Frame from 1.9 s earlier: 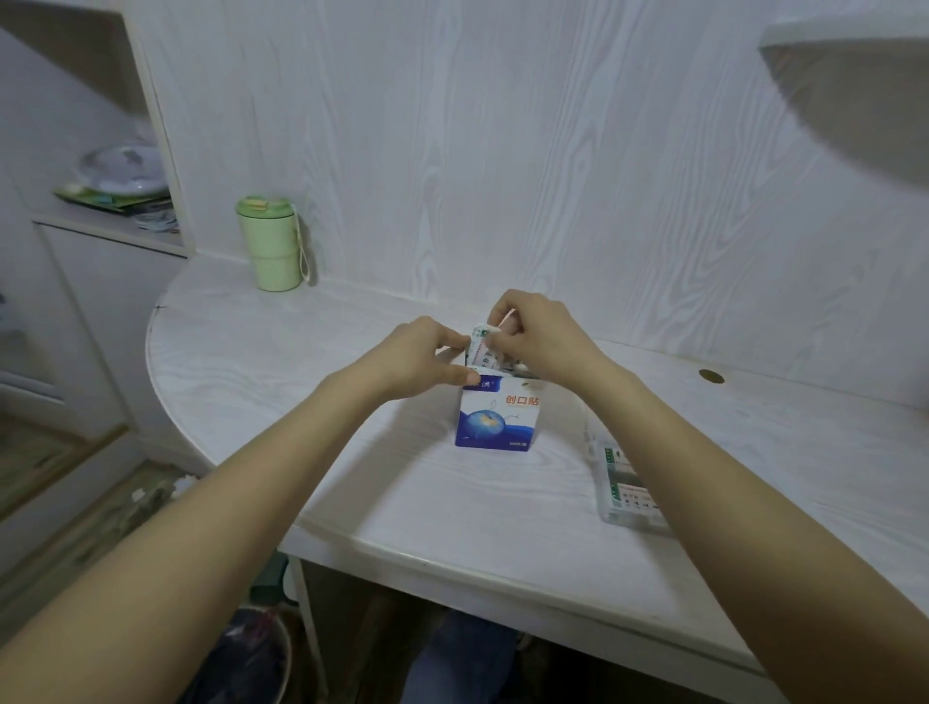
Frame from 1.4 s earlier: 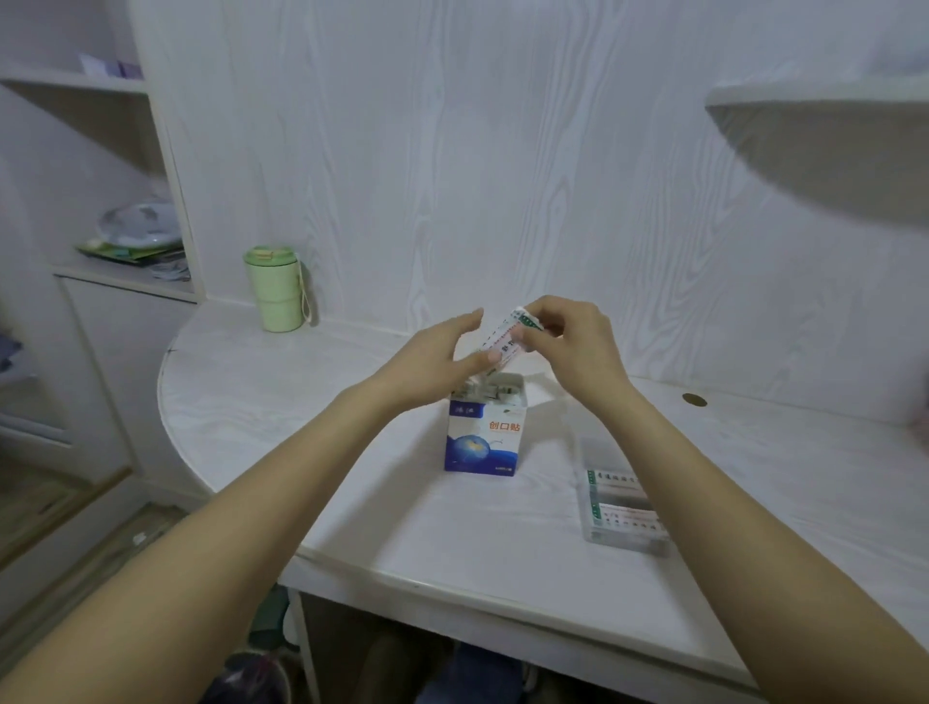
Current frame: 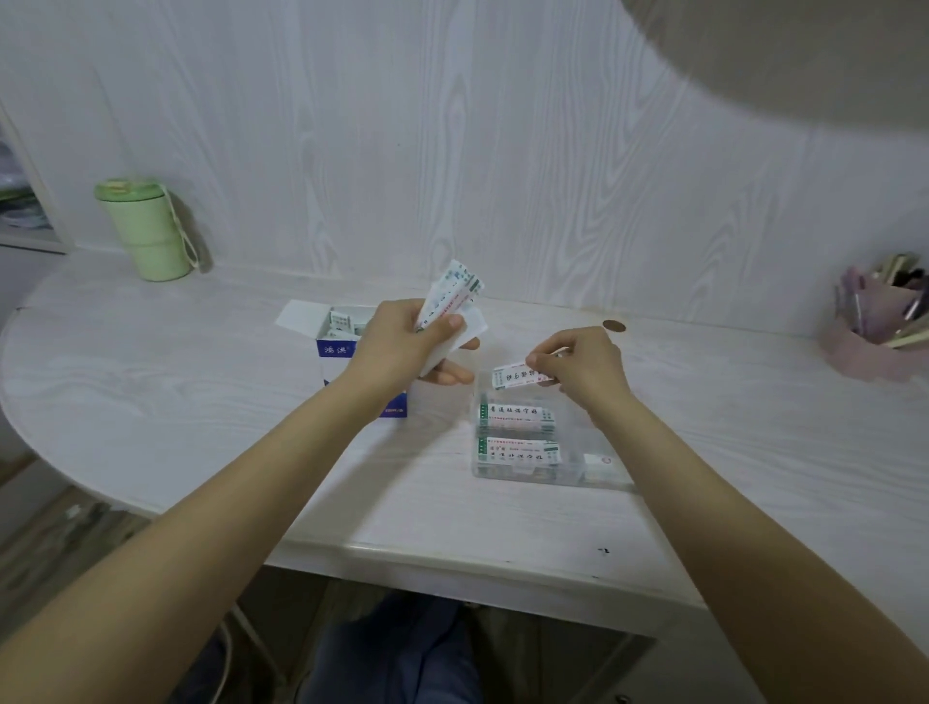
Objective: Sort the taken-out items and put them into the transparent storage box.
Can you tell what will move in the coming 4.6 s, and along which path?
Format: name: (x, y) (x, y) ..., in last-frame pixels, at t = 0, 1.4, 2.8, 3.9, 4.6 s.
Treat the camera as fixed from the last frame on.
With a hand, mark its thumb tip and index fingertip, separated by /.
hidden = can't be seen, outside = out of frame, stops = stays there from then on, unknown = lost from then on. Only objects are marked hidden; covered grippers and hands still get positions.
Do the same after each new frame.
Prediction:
first bunch of wrapped bandages: (450, 305) (459, 304) (455, 285) (453, 285) (464, 314)
left hand: (460, 314)/(464, 306) (471, 317)/(480, 311) (466, 310)/(467, 305) (463, 306)/(466, 304) (487, 341)/(490, 336)
right hand: (528, 357)/(529, 361) (527, 387)/(545, 371) (541, 331)/(545, 326) (525, 381)/(511, 381) (489, 321)/(490, 311)

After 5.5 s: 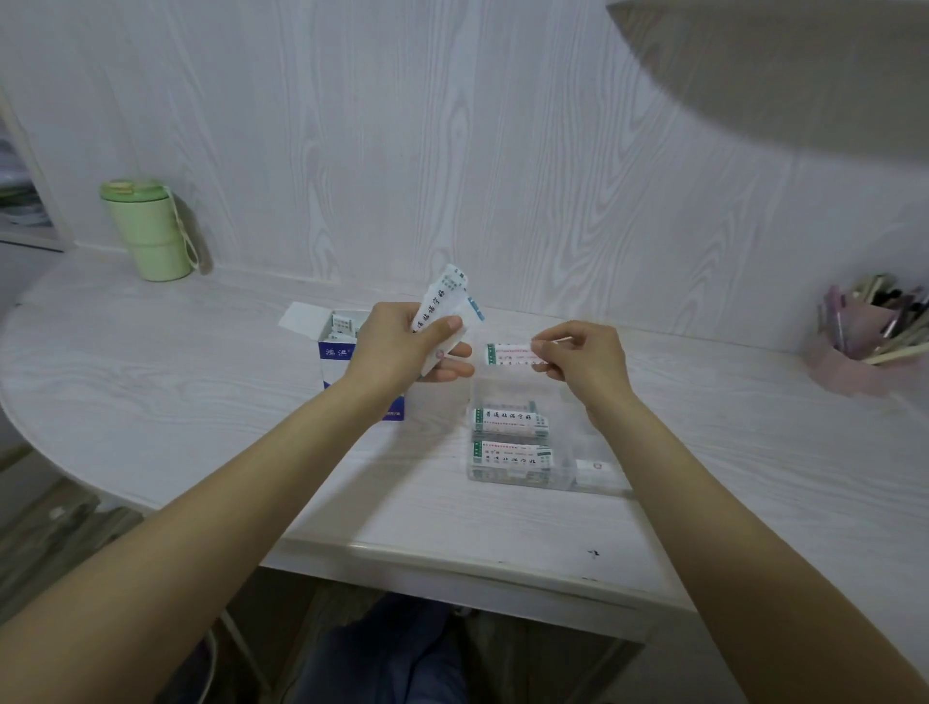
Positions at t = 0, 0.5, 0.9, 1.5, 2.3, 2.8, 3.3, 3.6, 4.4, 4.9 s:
first bunch of wrapped bandages: (444, 306) (438, 304) (440, 303) (489, 330) (532, 357) (534, 365) (503, 350) (458, 300) (460, 301) (495, 325)
white and blue wrapped bandage: hidden hidden hidden (514, 363) (601, 464) (597, 472) stops
green-printed wrapped bandage: hidden hidden hidden hidden hidden hidden (537, 376) (522, 346) hidden hidden
left hand: (457, 318)/(456, 314) (449, 316)/(446, 310) (453, 315)/(453, 308) (508, 350)/(514, 352) (552, 376)/(554, 386) (557, 388)/(556, 392) (516, 366)/(525, 374) (467, 318)/(474, 334) (470, 313)/(478, 330) (512, 351)/(512, 352)
right hand: (533, 346)/(534, 344) (509, 390)/(512, 386) (493, 373)/(503, 379) (525, 362)/(524, 355) (634, 457)/(630, 459) (600, 394)/(598, 412) (556, 365)/(560, 364) (545, 347)/(547, 341) (517, 388)/(500, 390) (506, 321)/(509, 311)

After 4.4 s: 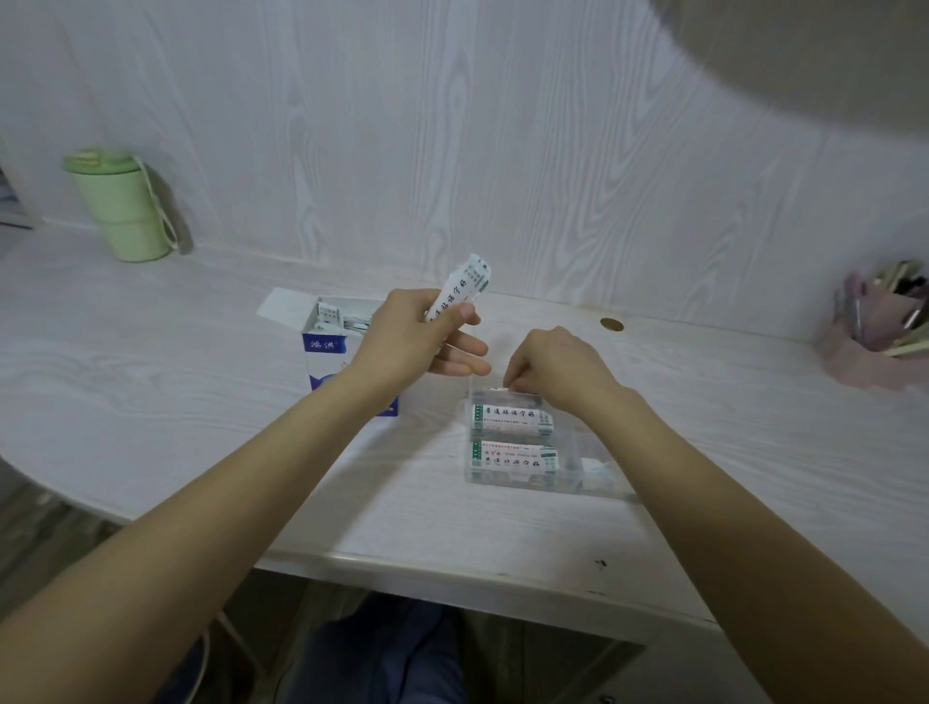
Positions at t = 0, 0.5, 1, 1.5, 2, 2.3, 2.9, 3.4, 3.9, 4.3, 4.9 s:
first bunch of wrapped bandages: (459, 289) (497, 317) (495, 319) (467, 313) (467, 316) (473, 320) (472, 323) (449, 303) (446, 304) (449, 309) (540, 344)
green-printed wrapped bandage: hidden hidden (504, 362) (519, 400) (511, 415) stops
green-printed wrapped bandage: hidden hidden hidden hidden hidden (495, 351) (512, 356) (513, 377) (501, 393) hidden hidden
left hand: (470, 302)/(478, 321) (516, 346)/(515, 347) (498, 334)/(505, 340) (460, 318)/(467, 321) (464, 324)/(469, 327) (488, 338)/(492, 334) (482, 337)/(484, 332) (458, 312)/(456, 297) (454, 314)/(455, 300) (458, 321)/(458, 308) (548, 361)/(552, 359)
right hand: (519, 382)/(501, 383) (510, 312)/(513, 301) (523, 354)/(533, 321) (536, 387)/(535, 384) (510, 394)/(511, 392) (507, 347)/(509, 342) (525, 347)/(535, 347) (537, 368)/(528, 360) (522, 376)/(514, 389) (500, 357)/(507, 395) (644, 368)/(638, 381)

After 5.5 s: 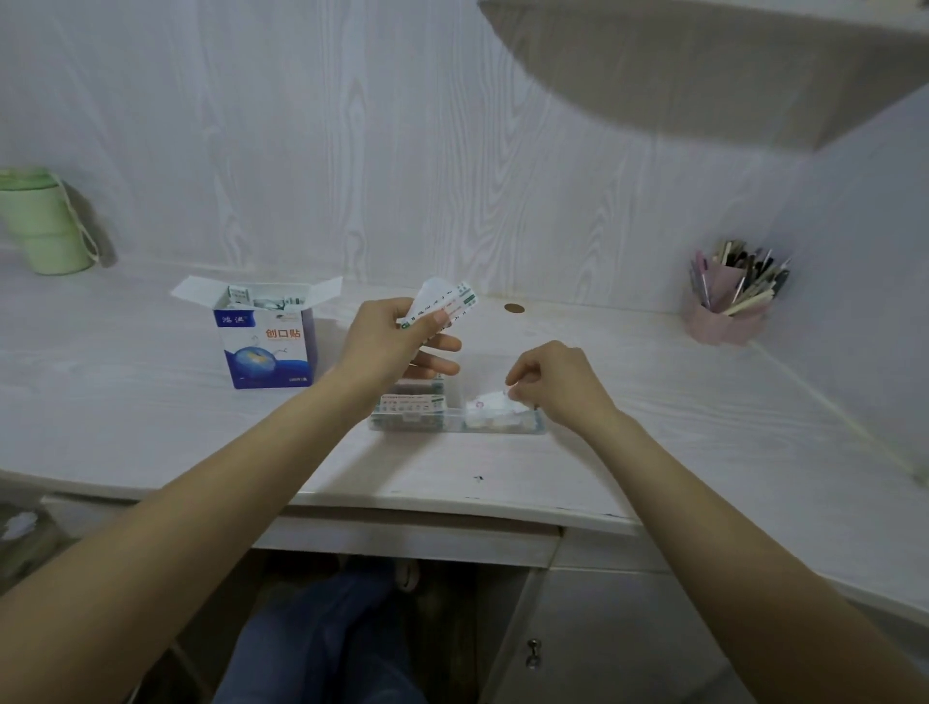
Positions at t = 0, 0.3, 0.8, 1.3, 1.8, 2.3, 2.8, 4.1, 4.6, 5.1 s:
first bunch of wrapped bandages: (437, 302) (439, 304) (438, 303) (412, 310) (340, 287) (356, 270) (373, 292) (410, 359) hidden hidden
green-printed wrapped bandage: hidden hidden hidden hidden (419, 316) (402, 360) hidden hidden hidden hidden
left hand: (444, 308)/(448, 309) (444, 308)/(449, 305) (442, 310)/(449, 308) (421, 324)/(424, 318) (335, 287)/(361, 306) (349, 267)/(370, 289) (370, 290)/(383, 302) (363, 345)/(393, 342) (323, 255)/(343, 243) (224, 293)/(236, 279)
right hand: (514, 392)/(509, 386) (509, 399)/(509, 396) (506, 404)/(511, 400) (457, 326)/(455, 336) (441, 310)/(436, 303) (423, 353)/(418, 353) (414, 274)/(402, 316) (429, 352)/(439, 348) (400, 270)/(389, 268) (274, 285)/(271, 281)

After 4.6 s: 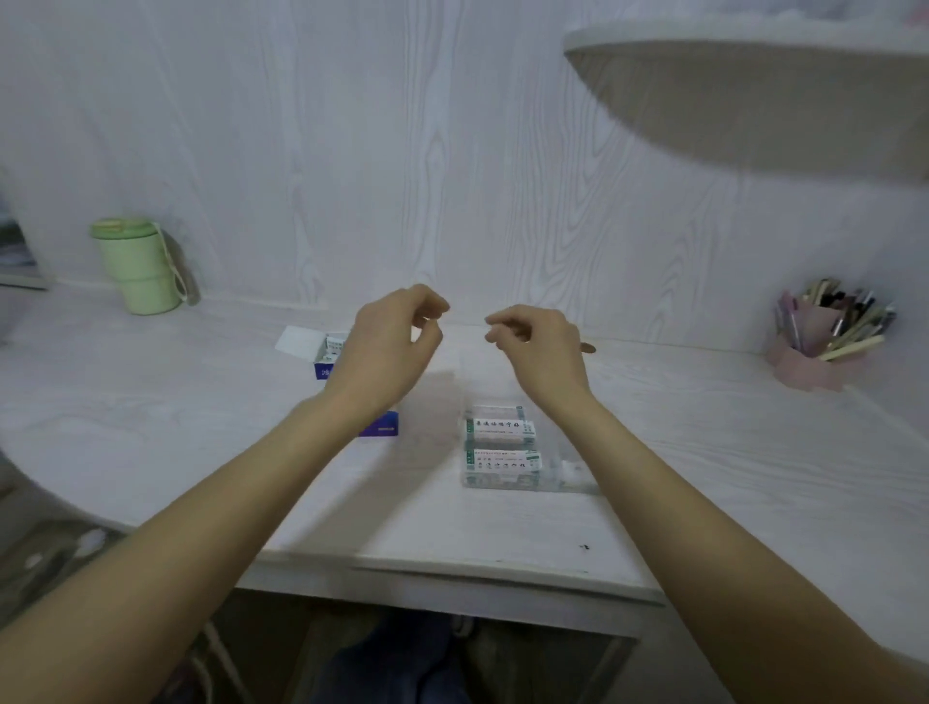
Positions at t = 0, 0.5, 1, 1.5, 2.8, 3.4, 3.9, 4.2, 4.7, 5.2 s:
second bunch of wrapped bandages: hidden hidden hidden (371, 335) (479, 334) (487, 319) (479, 327) (519, 336) (568, 352) (578, 358)
white and blue wrapped bandage: hidden hidden hidden hidden hidden (507, 357) (507, 373) (566, 381) (607, 449) (586, 469)
left hand: (430, 313)/(447, 300) (325, 346)/(333, 330) (334, 350)/(337, 347) (342, 337)/(347, 329) (484, 346)/(484, 334) (499, 359)/(506, 330) (490, 360)/(492, 338) (531, 364)/(529, 340) (577, 379)/(575, 353) (585, 383)/(585, 360)
right hand: (499, 324)/(486, 321) (372, 337)/(366, 332) (367, 341)/(366, 347) (379, 314)/(369, 308) (508, 359)/(516, 343) (516, 338)/(525, 334) (540, 348)/(540, 349) (605, 355)/(595, 375) (642, 443)/(640, 435) (615, 457)/(613, 453)

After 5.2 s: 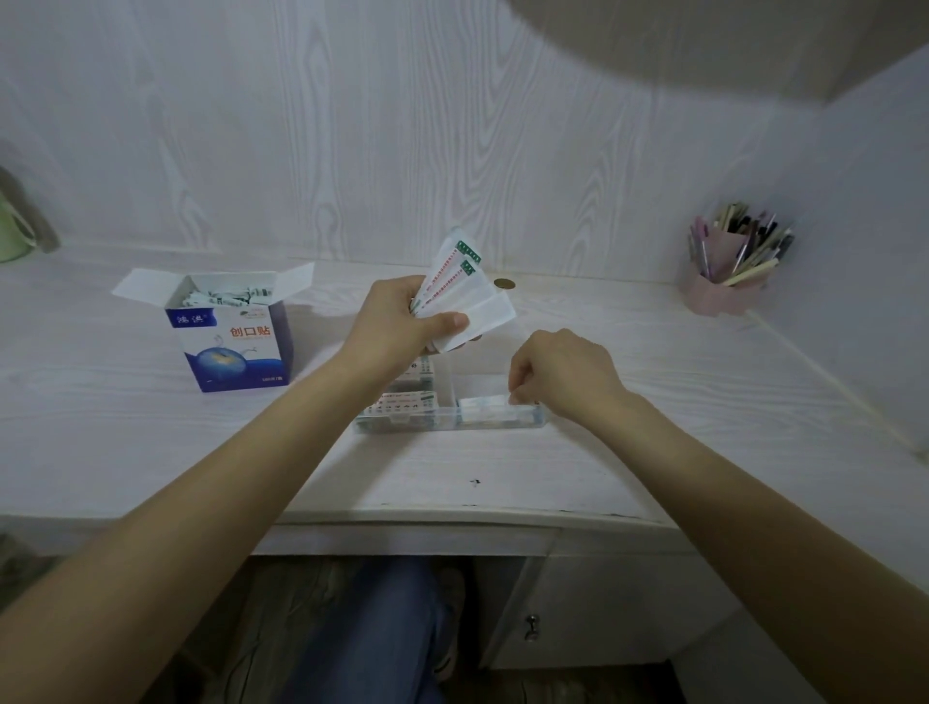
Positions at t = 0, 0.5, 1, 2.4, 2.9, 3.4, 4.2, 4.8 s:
second bunch of wrapped bandages: (460, 290) (457, 292) (412, 288) (316, 243) (326, 249) (325, 250) (361, 267) (331, 249)
pair of green-printed wrapped bandages: hidden hidden (439, 322) (404, 314) (386, 347) (388, 352) hidden hidden
green-printed wrapped bandage: hidden hidden hidden hidden hidden hidden (372, 293) (396, 343)
left hand: (471, 317)/(467, 292) (467, 319)/(463, 293) (427, 314)/(430, 302) (318, 258)/(324, 251) (327, 268)/(335, 263) (329, 269)/(336, 263) (364, 281)/(385, 293) (319, 256)/(337, 259)
right hand: (514, 393)/(512, 389) (505, 395)/(504, 393) (448, 315)/(447, 313) (413, 317)/(410, 305) (400, 341)/(394, 340) (409, 340)/(394, 341) (376, 294)/(378, 285) (415, 325)/(406, 329)

